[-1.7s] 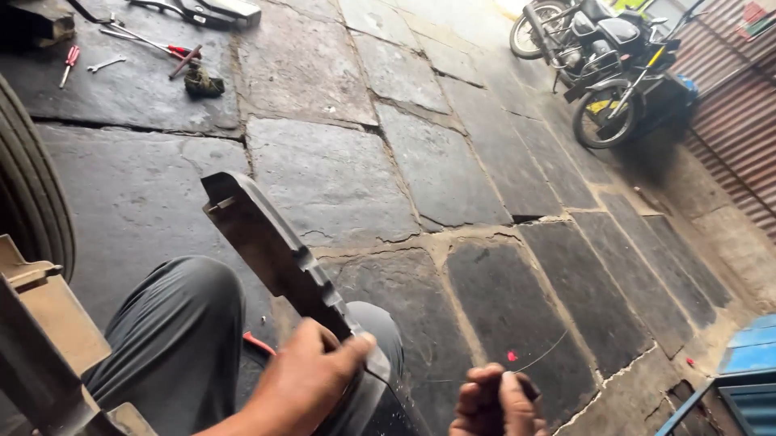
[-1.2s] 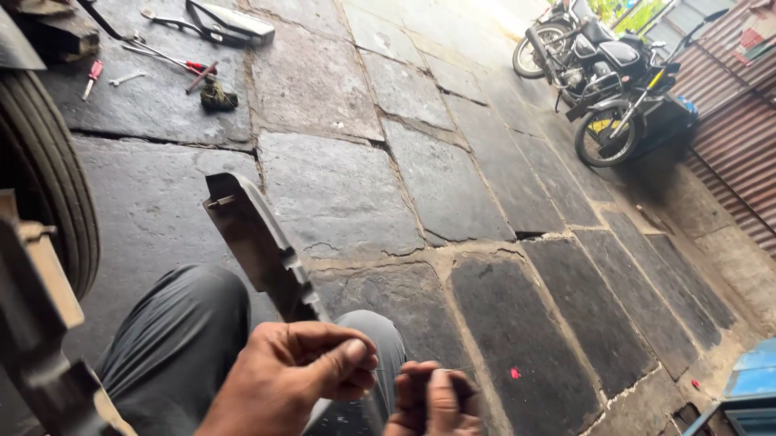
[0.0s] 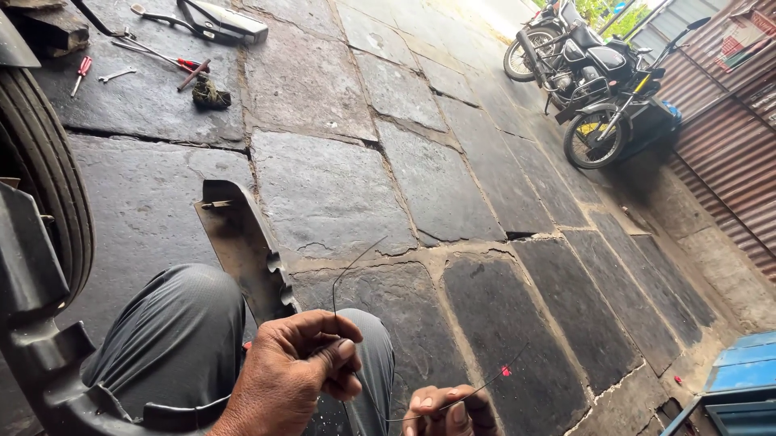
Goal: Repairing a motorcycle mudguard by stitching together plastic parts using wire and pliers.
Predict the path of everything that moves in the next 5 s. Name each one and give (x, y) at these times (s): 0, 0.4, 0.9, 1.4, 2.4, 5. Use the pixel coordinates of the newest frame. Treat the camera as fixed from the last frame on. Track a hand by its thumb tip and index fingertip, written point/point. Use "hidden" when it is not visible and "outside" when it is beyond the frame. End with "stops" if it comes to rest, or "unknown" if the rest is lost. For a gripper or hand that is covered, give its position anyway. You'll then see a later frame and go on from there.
thin metal wire: (339, 351) (355, 363) (362, 338) (354, 332) (373, 404) (392, 400)
left hand: (355, 338)/(360, 345) (357, 337)/(364, 332) (368, 361)/(371, 364) (362, 360)/(361, 362) (372, 379)/(376, 362) (381, 410)/(376, 418)
right hand: (463, 407)/(451, 393) (451, 407)/(441, 394) (456, 404)/(438, 392) (422, 401)/(414, 394) (390, 410)/(382, 394) (406, 421)/(426, 388)

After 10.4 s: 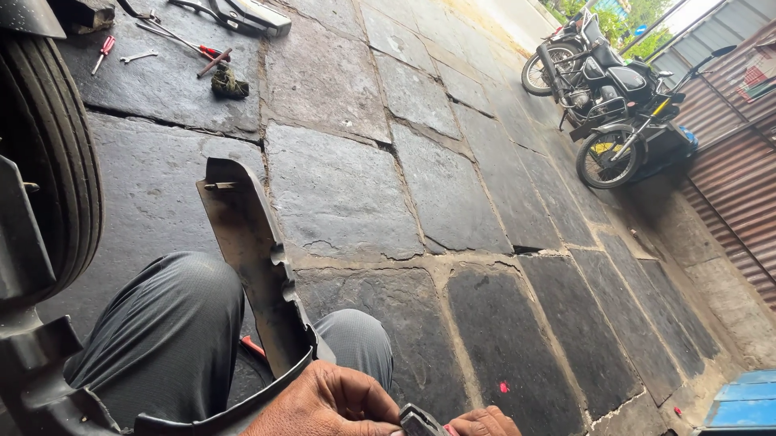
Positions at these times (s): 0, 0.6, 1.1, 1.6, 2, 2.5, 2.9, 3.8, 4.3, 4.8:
thin metal wire: hidden hidden hidden (398, 410) (395, 405) (395, 428) (394, 429) (398, 403) (397, 384) (396, 397)
left hand: (390, 427)/(395, 422) (395, 405)/(393, 400) (389, 370)/(392, 385) (387, 372)/(377, 384) (387, 393)/(378, 396) (382, 408)/(370, 404) (387, 407)/(374, 405) (387, 390)/(368, 392) (387, 381)/(376, 396) (383, 386)/(372, 398)

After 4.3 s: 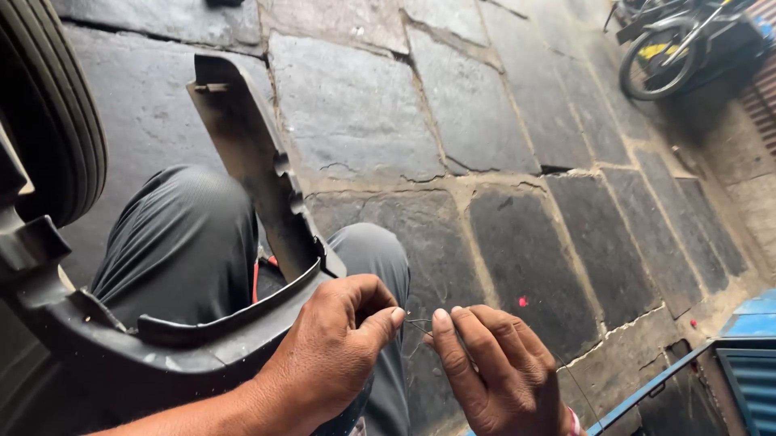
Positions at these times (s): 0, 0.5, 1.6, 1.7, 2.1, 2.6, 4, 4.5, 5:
thin metal wire: (416, 321) (415, 333) (412, 357) (413, 358) (421, 361) (422, 370) (425, 366) hidden hidden
left hand: (405, 318)/(395, 331) (402, 323)/(390, 334) (396, 355)/(391, 344) (398, 355)/(390, 344) (397, 362)/(389, 355) (398, 364)/(393, 362) (390, 361)/(383, 351) unknown
right hand: (438, 341)/(438, 316) (432, 353)/(421, 348) (433, 362)/(431, 354) (433, 367)/(431, 370) (444, 381)/(432, 372) (434, 384)/(445, 373) (471, 393)/(469, 384) unknown

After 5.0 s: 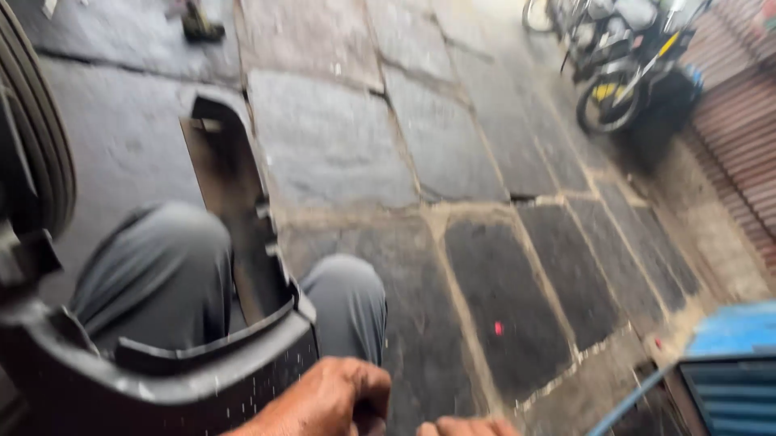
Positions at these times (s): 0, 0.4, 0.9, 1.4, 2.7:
left hand: (376, 427)/(378, 424) (373, 425)/(360, 420) (373, 420)/(356, 422) (347, 422)/(353, 412) (346, 413)/(355, 400)
right hand: (428, 428)/(433, 421) (417, 432)/(419, 423) outside/(413, 434) outside/(427, 426) (431, 433)/(440, 424)

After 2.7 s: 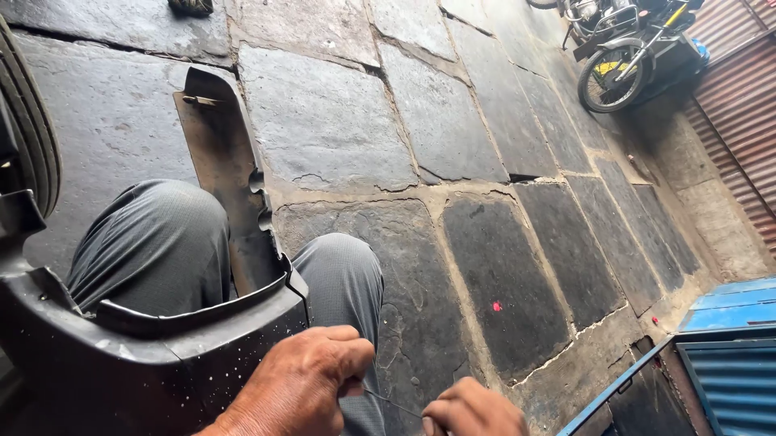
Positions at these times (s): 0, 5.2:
left hand: (340, 397)/(349, 384) (375, 402)/(382, 399)

